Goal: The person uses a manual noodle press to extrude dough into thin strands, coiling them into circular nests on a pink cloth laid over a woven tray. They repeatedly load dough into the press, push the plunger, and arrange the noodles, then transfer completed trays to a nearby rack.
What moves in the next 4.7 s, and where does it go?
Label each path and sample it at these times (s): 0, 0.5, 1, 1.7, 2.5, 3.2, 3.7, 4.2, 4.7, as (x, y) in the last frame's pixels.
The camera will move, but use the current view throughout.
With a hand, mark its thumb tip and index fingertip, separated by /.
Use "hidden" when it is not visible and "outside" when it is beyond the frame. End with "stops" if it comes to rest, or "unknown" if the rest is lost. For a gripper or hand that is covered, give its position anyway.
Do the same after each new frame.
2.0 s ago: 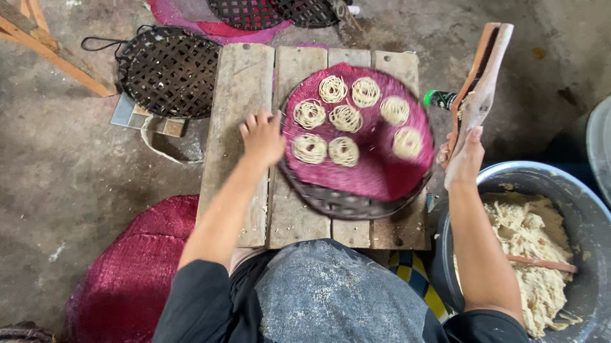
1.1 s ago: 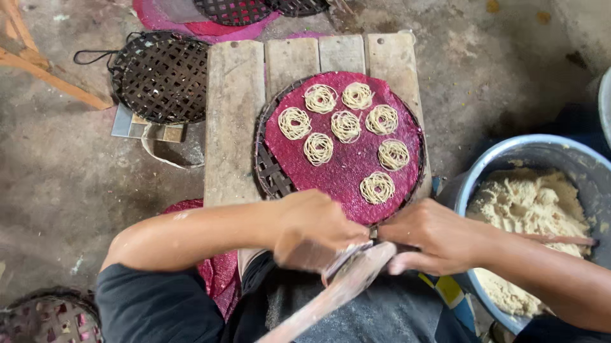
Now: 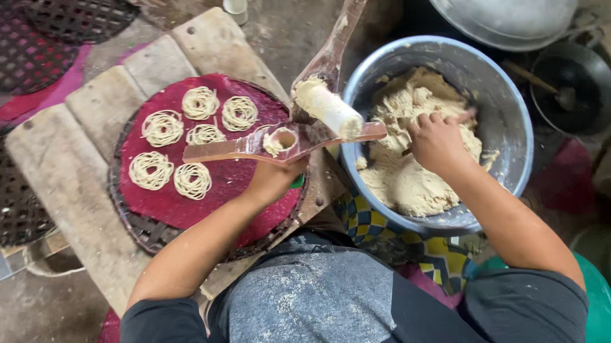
wooden noodle press: (301, 131) (347, 133) (352, 130) (389, 155) (369, 130) (364, 96) (369, 105) (360, 102) (357, 92)
wooden dough spatula: (449, 124) (429, 109) (447, 137) (446, 141) (444, 146) (440, 108) (469, 125) (440, 115) (428, 106)
left hand: (307, 159)/(307, 154) (355, 158)/(353, 149) (361, 155)/(362, 145) (403, 166)/(392, 125) (386, 156)/(391, 112) (370, 121)/(375, 100) (383, 133)/(388, 104) (375, 128)/(383, 95) (373, 114)/(376, 81)
right hand: (410, 143)/(410, 126) (448, 139)/(441, 124) (469, 138)/(452, 132) (406, 194)/(407, 192) (448, 158)/(443, 151) (468, 120)/(475, 110) (407, 125)/(403, 113) (418, 125)/(412, 115) (451, 113)/(444, 106)

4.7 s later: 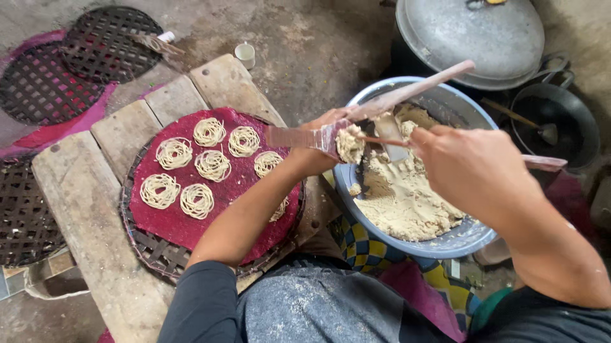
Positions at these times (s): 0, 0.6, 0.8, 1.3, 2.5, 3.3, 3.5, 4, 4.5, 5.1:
wooden noodle press: (344, 131) (351, 110) (345, 100) (337, 84) (245, 177) (253, 149) (254, 156) (256, 152) (270, 136) (267, 137)
wooden dough spatula: (406, 144) (371, 114) (365, 154) (377, 146) (416, 178) stops
left hand: (359, 151)/(361, 122) (358, 119)/(347, 85) (356, 117)/(345, 79) (338, 101)/(312, 60) (255, 197)/(251, 171) (151, 133)/(164, 128) (158, 139)/(171, 137) (157, 137)/(174, 133) (209, 132)/(242, 134) (179, 169)/(192, 142)
right hand: (425, 150)/(420, 144) (392, 146)/(387, 127) (379, 171)/(372, 153) (392, 160)/(386, 149) (241, 190)/(212, 141) (293, 146)/(305, 165) (289, 153)/(309, 177) (288, 147)/(311, 173) (294, 135)/(300, 151) (299, 142)/(299, 163)

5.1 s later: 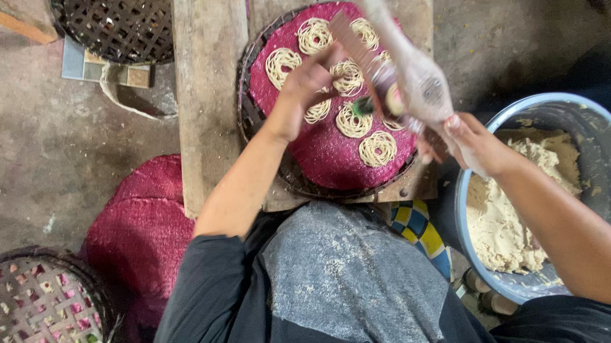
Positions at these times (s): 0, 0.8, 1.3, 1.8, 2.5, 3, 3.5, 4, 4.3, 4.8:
wooden noodle press: (411, 91) (362, 118) (364, 108) (373, 99) (524, 90) (521, 71) (507, 68) (506, 75) (504, 69) (502, 77)
round pink mesh cloth: (141, 248) (141, 248) (141, 248) (141, 248) (146, 241) (136, 232) (140, 242) (32, 100) (321, 61) (339, 92)
left hand: (319, 74)/(339, 50) (255, 60)/(287, 70) (256, 54)/(289, 66) (308, 102)/(322, 90) (189, 203)/(146, 220) (107, 166)/(102, 158) (175, 211)/(170, 214) (117, 112)/(131, 124) (325, 121)/(358, 102) (341, 184)/(363, 141)
right hand: (450, 121)/(416, 136) (397, 128)/(412, 163) (396, 122)/(414, 152) (405, 123)/(395, 126) (528, 131)/(482, 108) (526, 118)/(482, 99) (518, 113)/(474, 97) (513, 118)/(483, 87) (508, 122)/(489, 87) (506, 125)/(455, 104)

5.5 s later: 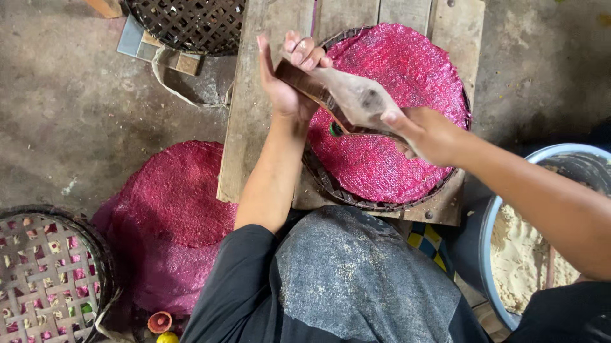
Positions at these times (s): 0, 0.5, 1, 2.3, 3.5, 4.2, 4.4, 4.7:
wooden noodle press: (355, 101) (349, 99) (365, 89) (359, 67) (385, 19) (365, 149) (359, 175) (364, 185)
left hand: (258, 38)/(290, 53) (248, 39)/(283, 56) (279, 37)/(322, 46) (272, 11)/(299, 23) (328, 51)/(331, 64) (346, 178)/(366, 148) (340, 192)/(356, 174) (337, 208)/(357, 188)
right hand: (389, 114)/(402, 148) (383, 112)/(399, 141) (397, 103)/(412, 127) (391, 69)/(401, 98) (417, 40)/(412, 61) (398, 157)/(397, 127) (401, 162)/(391, 142) (408, 184)/(399, 166)

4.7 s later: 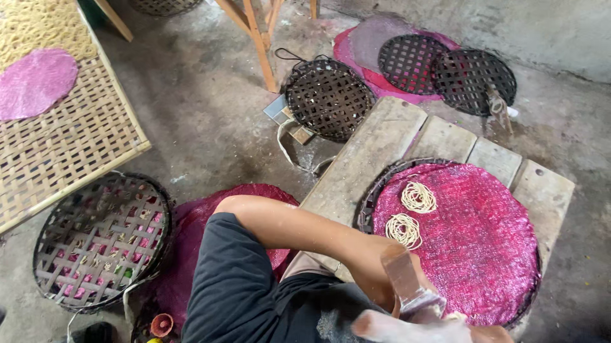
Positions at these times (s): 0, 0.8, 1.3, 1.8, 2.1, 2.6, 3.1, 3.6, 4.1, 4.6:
wooden noodle press: (420, 314) (456, 326) (521, 339) outside (480, 301) outside outside outside (511, 284) (485, 217)
wooden dough spatula: outside outside outside outside outside outside outside outside outside (594, 280)
left hand: (391, 322)/(417, 313) (429, 326)/(441, 336) outside/(495, 339) outside (446, 325)/(463, 325) outside outside outside (502, 312)/(515, 294) (479, 243)/(482, 240)
right hand: (467, 342)/(461, 316) outside outside outside outside outside outside outside outside/(569, 335) outside/(608, 281)

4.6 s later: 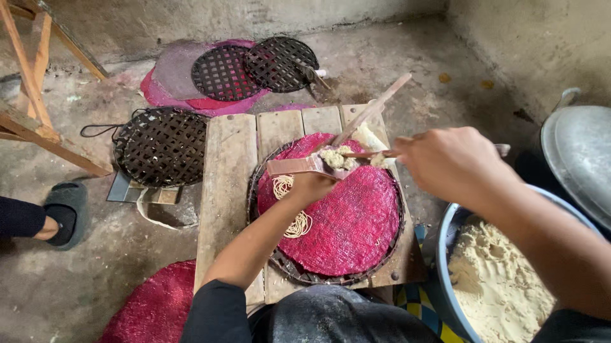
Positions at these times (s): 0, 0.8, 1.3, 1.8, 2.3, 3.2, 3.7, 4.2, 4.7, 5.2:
wooden noodle press: (332, 154) (317, 143) (316, 143) (317, 180) (315, 177) (258, 164) (230, 211) (374, 204) (335, 269) (375, 210)
wooden dough spatula: (387, 153) (348, 186) (354, 182) (341, 190) (358, 183) (500, 213) (473, 252) stops
left hand: (341, 175)/(343, 171) (326, 157)/(319, 130) (326, 161)/(309, 125) (324, 198)/(318, 178) (323, 194)/(320, 178) (274, 183)/(268, 170) (251, 227)/(246, 218) (342, 244)/(358, 232) (329, 271)/(330, 256) (328, 197)/(340, 181)
right hand: (411, 160)/(397, 148) (365, 202)/(356, 184) (375, 194)/(368, 183) (367, 190)/(357, 179) (351, 189)/(343, 180) (490, 226)/(495, 206) (339, 184)/(335, 177) (435, 206)/(438, 148) (344, 283)/(336, 257) (399, 273)/(374, 238)

